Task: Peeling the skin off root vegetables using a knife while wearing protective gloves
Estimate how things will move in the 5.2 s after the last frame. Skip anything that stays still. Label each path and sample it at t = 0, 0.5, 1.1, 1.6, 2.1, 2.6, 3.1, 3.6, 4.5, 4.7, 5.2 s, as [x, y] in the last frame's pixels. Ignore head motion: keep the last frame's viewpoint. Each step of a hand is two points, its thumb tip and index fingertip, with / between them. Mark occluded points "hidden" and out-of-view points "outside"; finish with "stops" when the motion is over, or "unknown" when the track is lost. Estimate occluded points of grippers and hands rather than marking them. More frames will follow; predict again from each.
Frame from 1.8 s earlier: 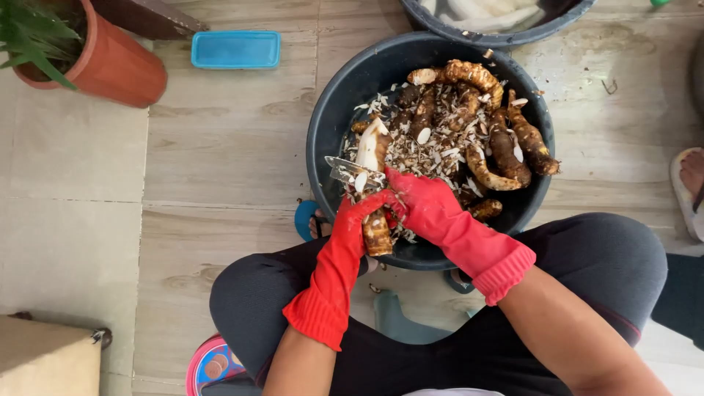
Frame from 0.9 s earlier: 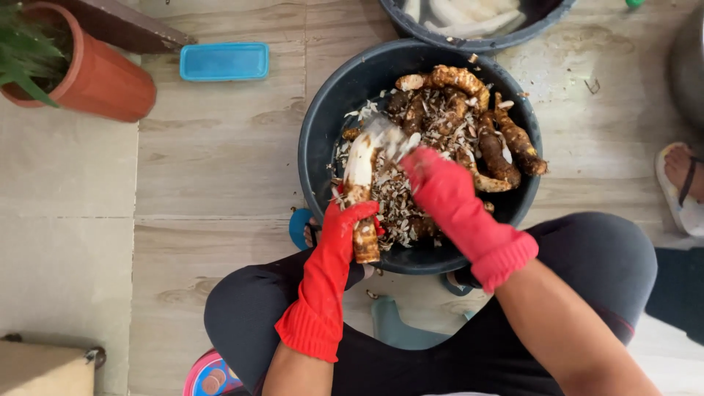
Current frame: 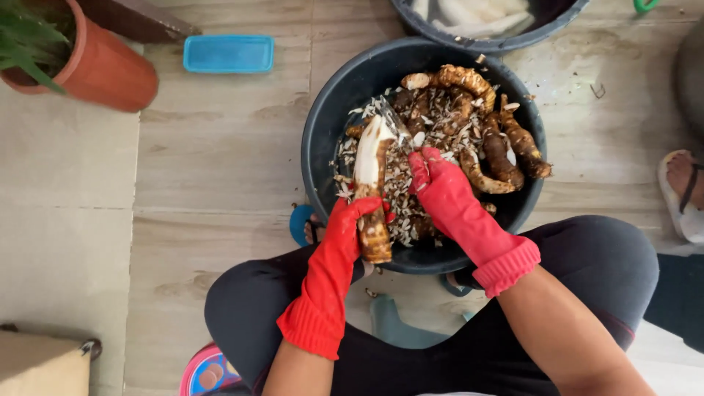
long partly peeled root vegetable: [370, 187] [362, 191] [361, 193] [362, 193] [370, 198] [365, 189] [369, 194] [371, 199] [362, 193] [379, 203] [360, 180]
metal vegetable peeler: [399, 129] [354, 180] [394, 141] [363, 180] [378, 156] [397, 136] [361, 174] [368, 159] [366, 175] [414, 118] [366, 177]
left hand: [377, 199]/[372, 188] [364, 199]/[365, 191] [364, 205]/[372, 197] [365, 199]/[343, 185] [375, 204]/[383, 196] [356, 181]/[377, 191] [354, 186]/[376, 204] [359, 189]/[379, 207] [354, 183]/[360, 186] [361, 190]/[387, 204] [350, 175]/[349, 208]
right hand: [411, 157]/[416, 156] [381, 197]/[395, 206] [415, 164]/[422, 164] [385, 201]/[392, 198] [411, 188]/[412, 176] [414, 158]/[418, 156] [384, 191]/[399, 194] [390, 182]/[403, 188] [393, 191]/[403, 187] [430, 145]/[439, 145] [395, 198]/[397, 194]

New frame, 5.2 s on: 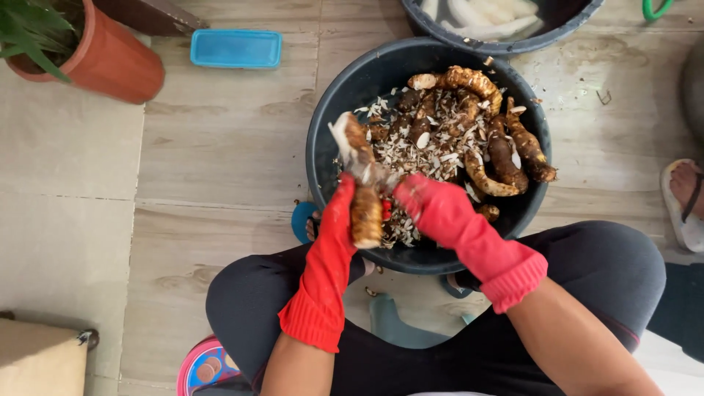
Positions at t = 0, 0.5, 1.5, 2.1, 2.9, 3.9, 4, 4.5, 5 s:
long partly peeled root vegetable: [364, 179] [387, 198] [382, 194] [377, 188] [383, 193] [393, 200] [400, 208] [378, 193] [385, 196]
metal vegetable peeler: [370, 176] [409, 126] [406, 132] [411, 131] [398, 130] [406, 122] [423, 115] [391, 160] [383, 164]
left hand: [353, 174]/[352, 207] [374, 191]/[369, 220] [380, 191]/[376, 178] [363, 185]/[376, 179] [362, 188]/[387, 208] [404, 234]/[394, 195] [412, 239]/[405, 199] [396, 207]/[384, 185] [401, 214]/[393, 190]
right hand: [398, 198]/[400, 194] [426, 154]/[422, 165] [418, 163]/[423, 170] [421, 155]/[422, 176] [418, 165]/[427, 175] [423, 155]/[427, 159] [441, 143]/[451, 142] [413, 173]/[422, 171] [405, 183]/[410, 181]

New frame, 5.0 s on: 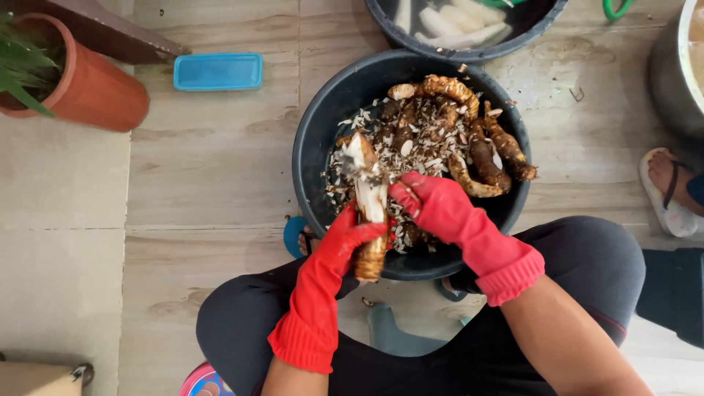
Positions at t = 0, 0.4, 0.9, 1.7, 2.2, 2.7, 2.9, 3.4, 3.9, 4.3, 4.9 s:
long partly peeled root vegetable: [371, 207] [360, 201] [362, 204] [378, 212] [348, 193] [374, 202] [359, 197] [375, 201] [372, 199] [379, 202] [371, 204]
metal vegetable peeler: [367, 176] [352, 182] [374, 161] [390, 130] [340, 202] [388, 137] [397, 132] [386, 131] [397, 126] [397, 121] [391, 120]
left hand: [387, 224]/[379, 200] [396, 228]/[379, 203] [391, 236]/[361, 177] [394, 254]/[375, 188] [369, 217]/[361, 203] [399, 247]/[380, 189] [385, 228]/[367, 188] [404, 242]/[381, 190] [396, 242]/[375, 187] [401, 261]/[389, 193] [380, 246]/[379, 199]
right hand: [390, 193]/[395, 190] [378, 202]/[385, 201] [392, 187]/[399, 186] [409, 164]/[419, 168] [373, 219]/[379, 215] [406, 168]/[415, 167] [404, 176]/[410, 173] [404, 161]/[414, 158] [410, 162]/[414, 165] [417, 146]/[426, 143] [415, 150]/[421, 145]

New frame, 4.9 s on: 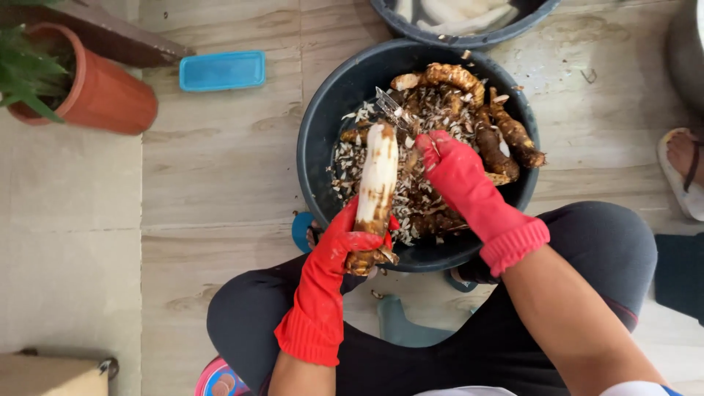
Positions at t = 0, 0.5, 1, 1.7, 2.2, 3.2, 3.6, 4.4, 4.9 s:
long partly peeled root vegetable: [376, 199] [387, 203] [387, 204] [379, 201] [388, 207] [379, 192] [382, 199] [376, 193] [361, 193]
metal vegetable peeler: [396, 113] [404, 110] [401, 110] [382, 141] [404, 113] [396, 115] [399, 111] [388, 117] [367, 149]
left hand: [385, 241]/[384, 194] [389, 260]/[395, 205] [376, 270]/[398, 224] [374, 252]/[391, 213] [383, 267]/[393, 222] [387, 251]/[388, 201] [386, 252]/[383, 201] [391, 243]/[381, 191] [384, 226]/[358, 174]
right hand: [420, 143]/[427, 138] [428, 140]/[428, 152] [418, 143]/[420, 143] [411, 170]/[415, 169] [432, 138]/[441, 140] [425, 141]/[431, 160] [406, 173]/[415, 174] [419, 155]/[416, 158] [394, 178]/[400, 172]

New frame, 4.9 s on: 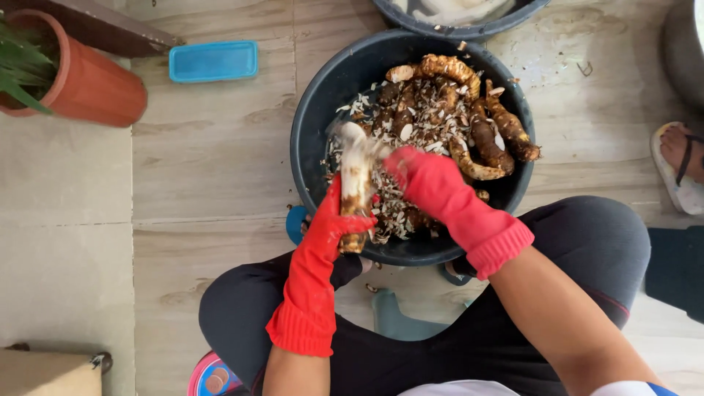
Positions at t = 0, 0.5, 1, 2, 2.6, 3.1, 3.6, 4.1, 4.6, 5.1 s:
long partly peeled root vegetable: [355, 188] [358, 184] [364, 183] [357, 173] [359, 177] [366, 175] [375, 177] [363, 167] stops
metal vegetable peeler: [361, 143] [361, 143] [386, 120] [338, 187] [372, 137] [399, 104] [410, 96] [386, 120] [398, 98] [399, 99]
left hand: [379, 221]/[353, 169] [383, 223]/[351, 170] [386, 225]/[351, 169] [376, 213]/[359, 181] [367, 215]/[363, 183] [372, 225]/[364, 186] [379, 235]/[370, 186] [375, 225]/[357, 178] [370, 229]/[363, 178] [358, 234]/[364, 184]
right hand: [389, 173]/[396, 166] [387, 176]/[401, 176] [419, 162]/[424, 155] [380, 206]/[386, 197] [385, 178]/[395, 176] [382, 191]/[386, 190] [403, 151]/[409, 157] [401, 162]/[406, 163] [430, 138]/[427, 133] [409, 140]/[411, 144]

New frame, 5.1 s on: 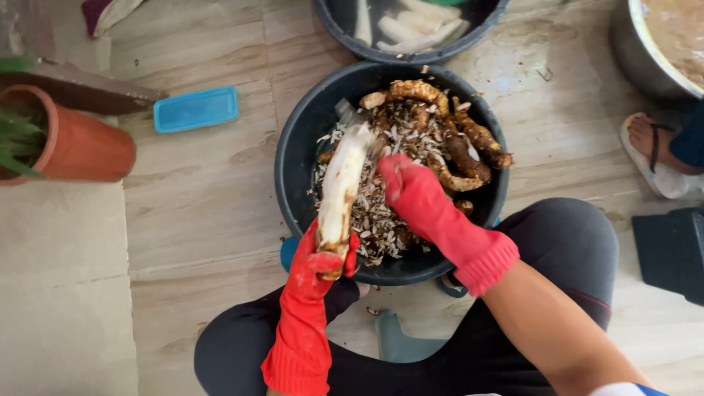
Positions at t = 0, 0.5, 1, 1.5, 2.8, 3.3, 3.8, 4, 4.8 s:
long partly peeled root vegetable: [338, 200] [348, 204] [330, 202] [325, 196] [307, 192] [309, 194] [303, 194] [304, 192] [327, 198]
metal vegetable peeler: [363, 131] [382, 112] [342, 151] [328, 210] [329, 205] [328, 206] [338, 176] [325, 208] [353, 151]
left hand: [339, 262]/[341, 213] [346, 268]/[354, 229] [360, 237]/[328, 203] [352, 235]/[328, 196] [328, 229]/[307, 195] [328, 229]/[311, 200] [324, 227]/[312, 202] [326, 229]/[308, 199] [342, 235]/[332, 205]
right hand: [378, 166]/[382, 170] [399, 142]/[387, 167] [368, 179]/[362, 192] [369, 221]/[364, 207] [359, 220]/[367, 221] [356, 223]/[364, 214] [360, 210]/[365, 217] [360, 223]/[366, 223] [371, 178]/[380, 181]

